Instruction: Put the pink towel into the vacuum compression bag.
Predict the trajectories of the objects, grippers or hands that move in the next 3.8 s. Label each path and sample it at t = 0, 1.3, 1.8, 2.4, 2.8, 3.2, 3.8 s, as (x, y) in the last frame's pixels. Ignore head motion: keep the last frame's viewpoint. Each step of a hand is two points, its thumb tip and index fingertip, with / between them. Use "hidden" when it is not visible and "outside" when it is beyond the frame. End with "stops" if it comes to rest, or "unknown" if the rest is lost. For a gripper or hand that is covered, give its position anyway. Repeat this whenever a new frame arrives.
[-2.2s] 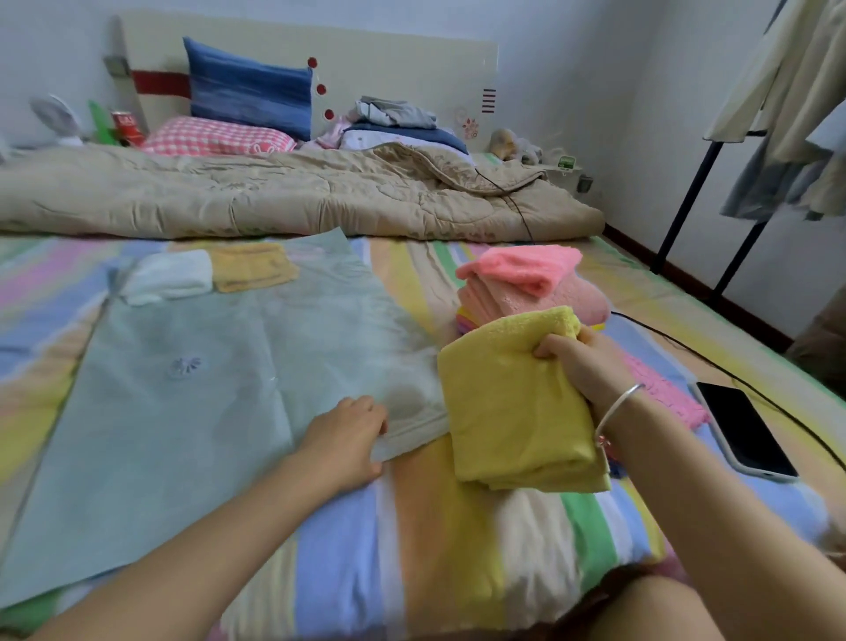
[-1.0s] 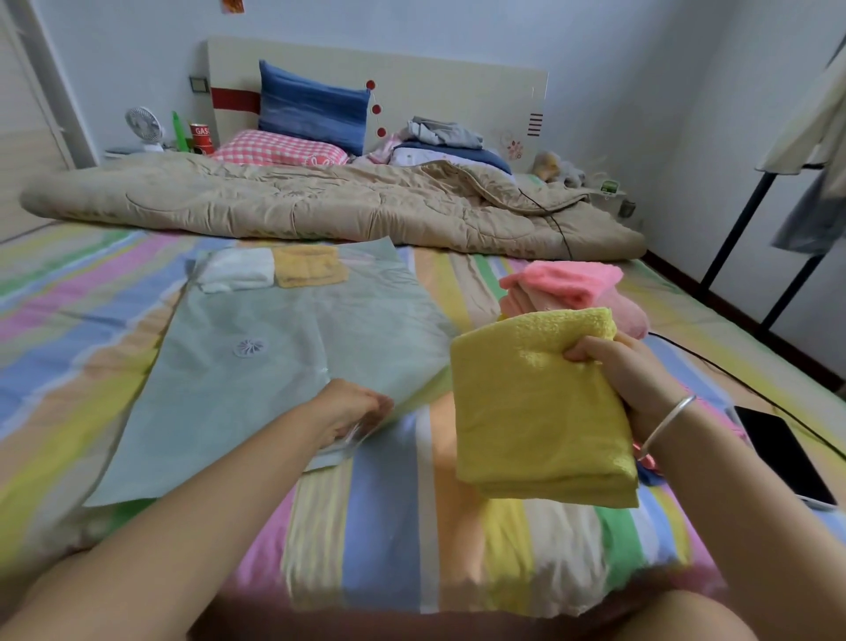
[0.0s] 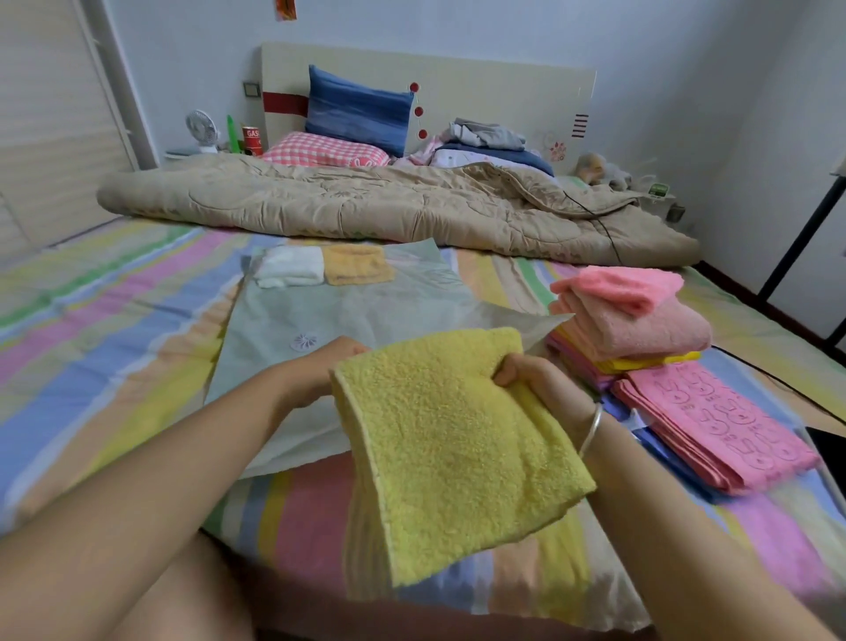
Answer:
yellow folded towel: (452, 449) (396, 344) (411, 346) (412, 326) (395, 320) (392, 312) (417, 293)
clear vacuum compression bag: (357, 330) (369, 357) (373, 310) stops
left hand: (372, 374)/(365, 381) (323, 349)/(326, 338) (340, 316)/(324, 297) (345, 309)/(328, 289) (349, 314)/(337, 298) (347, 315)/(332, 297) (343, 283)/(344, 276)
right hand: (491, 380)/(473, 379) (405, 352)/(412, 344) (374, 316)/(411, 303) (393, 299)/(418, 287) (367, 324)/(384, 294) (384, 302)/(382, 287) (346, 303)/(374, 277)

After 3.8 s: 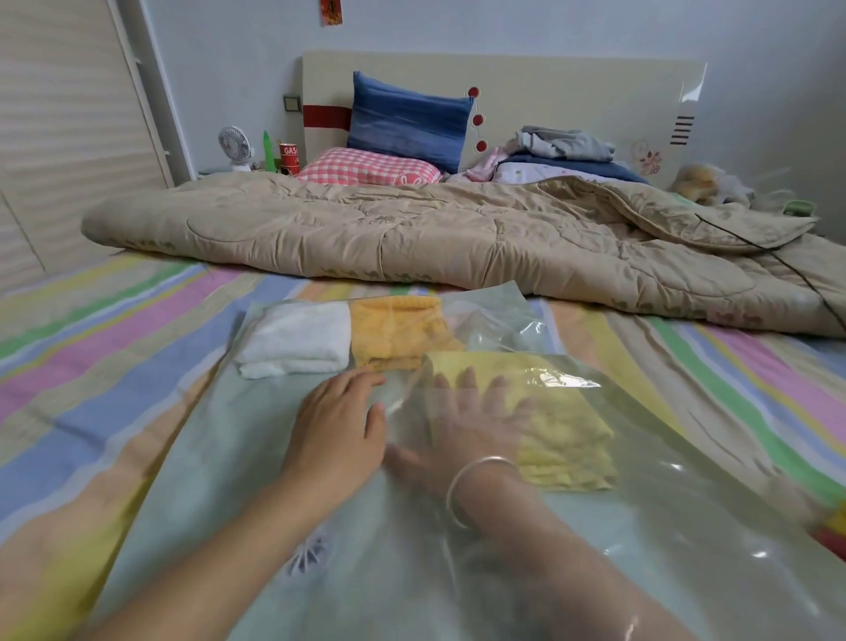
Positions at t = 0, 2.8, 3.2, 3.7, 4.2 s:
yellow folded towel: (522, 418) (526, 385) (526, 385) (499, 397) (480, 387)
left hand: (381, 397)/(384, 374) (358, 333)/(323, 315) (358, 339)/(362, 310) (417, 326)/(411, 303) (437, 358)/(417, 324)
right hand: (385, 431)/(437, 370) (375, 350)/(378, 333) (360, 349)/(364, 318) (478, 350)/(485, 353) (478, 352)/(503, 324)

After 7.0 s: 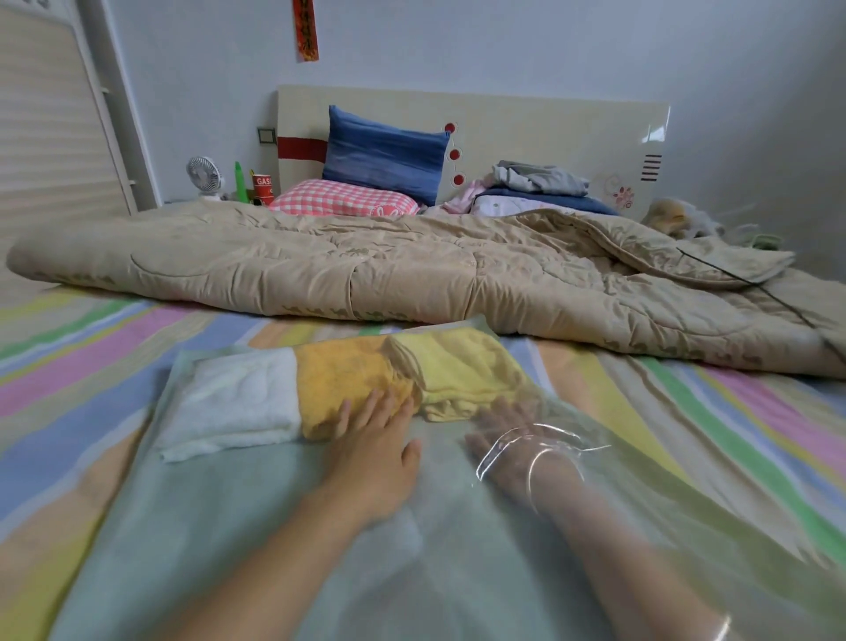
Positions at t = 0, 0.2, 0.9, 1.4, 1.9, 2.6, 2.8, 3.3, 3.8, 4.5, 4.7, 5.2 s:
clear vacuum compression bag: (383, 496) (383, 496) (383, 496) (383, 496) (383, 496) (383, 496) (383, 496) (383, 496) (383, 496) (354, 556) (365, 546) (380, 544)
left hand: (414, 428)/(408, 386) (390, 474)/(374, 415) unknown
right hand: (464, 432)/(477, 403) (494, 489)/(501, 455) unknown

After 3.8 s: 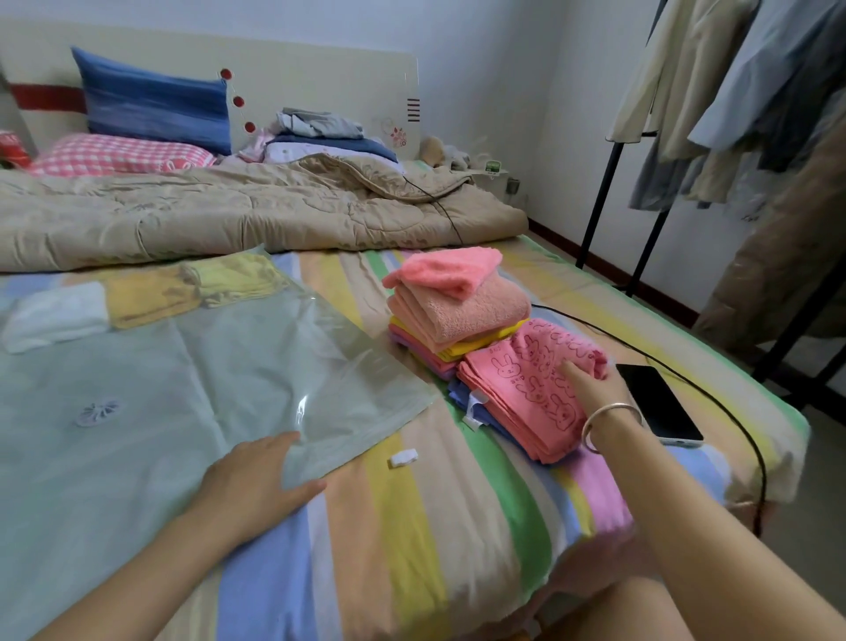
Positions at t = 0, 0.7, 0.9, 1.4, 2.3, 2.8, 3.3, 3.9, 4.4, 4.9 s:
pink bunny-print towel: (534, 383) (506, 399) (458, 398) (402, 364) (239, 546) (218, 527) (171, 431) (115, 436) (153, 444) (102, 422)
clear vacuum compression bag: (182, 407) (163, 410) (167, 408) (164, 409) (160, 403) (146, 407) (131, 404) (233, 415) (215, 410) (186, 395)
left hand: (325, 479)/(303, 426) (240, 530)/(229, 505) (212, 482)/(228, 468) (161, 572)/(177, 478) (103, 459)/(138, 392) (122, 480)/(184, 433) (71, 429)/(108, 432) outside outside outside
right hand: (556, 364)/(564, 359) (513, 385)/(517, 376) (462, 383)/(464, 369) (412, 346)/(408, 326) (294, 503)/(303, 468) (256, 466)/(255, 449) (196, 387)/(202, 377) (100, 492)/(115, 416) (141, 412)/(155, 401) (68, 399)/(90, 391)

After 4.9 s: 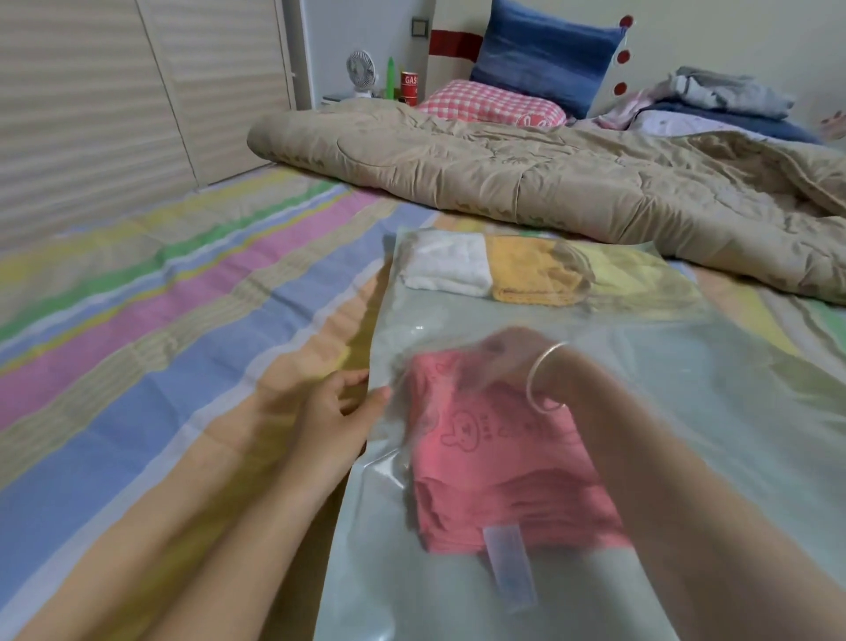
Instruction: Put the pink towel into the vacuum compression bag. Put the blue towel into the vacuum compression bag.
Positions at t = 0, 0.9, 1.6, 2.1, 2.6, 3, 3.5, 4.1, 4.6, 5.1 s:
pink bunny-print towel: (505, 452) (493, 404) (464, 330) (466, 338) (468, 335) (459, 336) stops
clear vacuum compression bag: (575, 443) (573, 439) (543, 411) (548, 411) (549, 411) (558, 429) (606, 495) (606, 495) (606, 495) (614, 487)
left hand: (390, 385)/(380, 371) (422, 480)/(422, 474) (418, 480)/(418, 467) (393, 395)/(412, 389) (384, 410)/(403, 424) (382, 411)/(396, 424) (676, 503)/(701, 479) outside outside outside
right hand: (458, 380)/(470, 375) (426, 491)/(424, 374) (405, 340)/(399, 300) (399, 351)/(408, 314) (399, 351)/(403, 303) (410, 369)/(425, 325) outside/(623, 593) unknown

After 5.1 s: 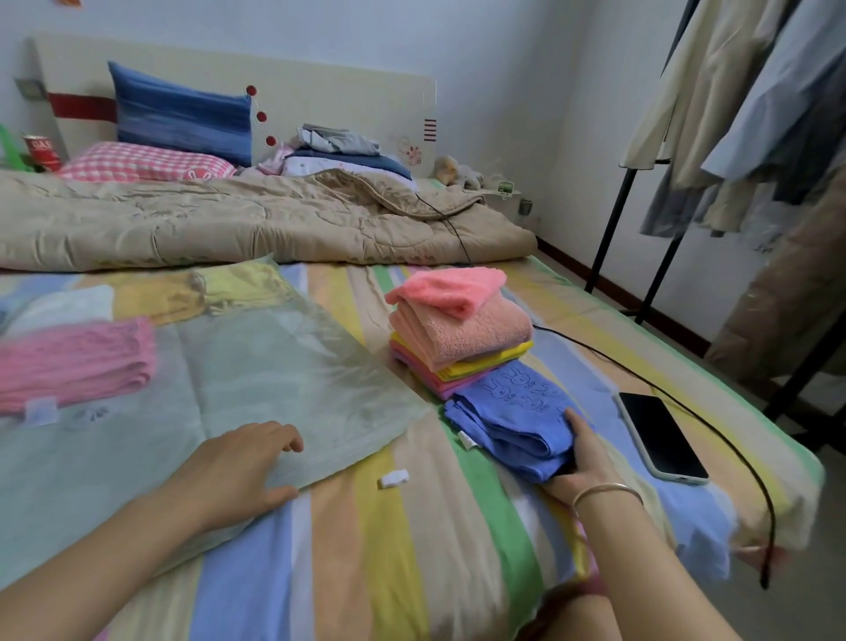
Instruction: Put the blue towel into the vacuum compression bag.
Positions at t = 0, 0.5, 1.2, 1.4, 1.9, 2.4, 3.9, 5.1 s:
blue bunny-print towel: (513, 416) (529, 419) (336, 429) (343, 502) (345, 495) (333, 483) (362, 490) (279, 409)
clear vacuum compression bag: (185, 410) (167, 410) (153, 412) (160, 411) (140, 419) (156, 414) (137, 417) (171, 408)
left hand: (303, 479)/(308, 440) (233, 457)/(270, 439) (201, 449)/(226, 394) (185, 448)/(221, 390) (202, 462)/(259, 426) (192, 496)/(259, 440) (205, 495)/(215, 441) (137, 383)/(128, 362)
right hand: (553, 402)/(531, 415) (540, 419)/(546, 395) (359, 475)/(346, 470) (362, 530)/(344, 515) (340, 466)/(334, 475) (307, 446)/(308, 454) (266, 425)/(269, 420) (202, 353)/(213, 350)

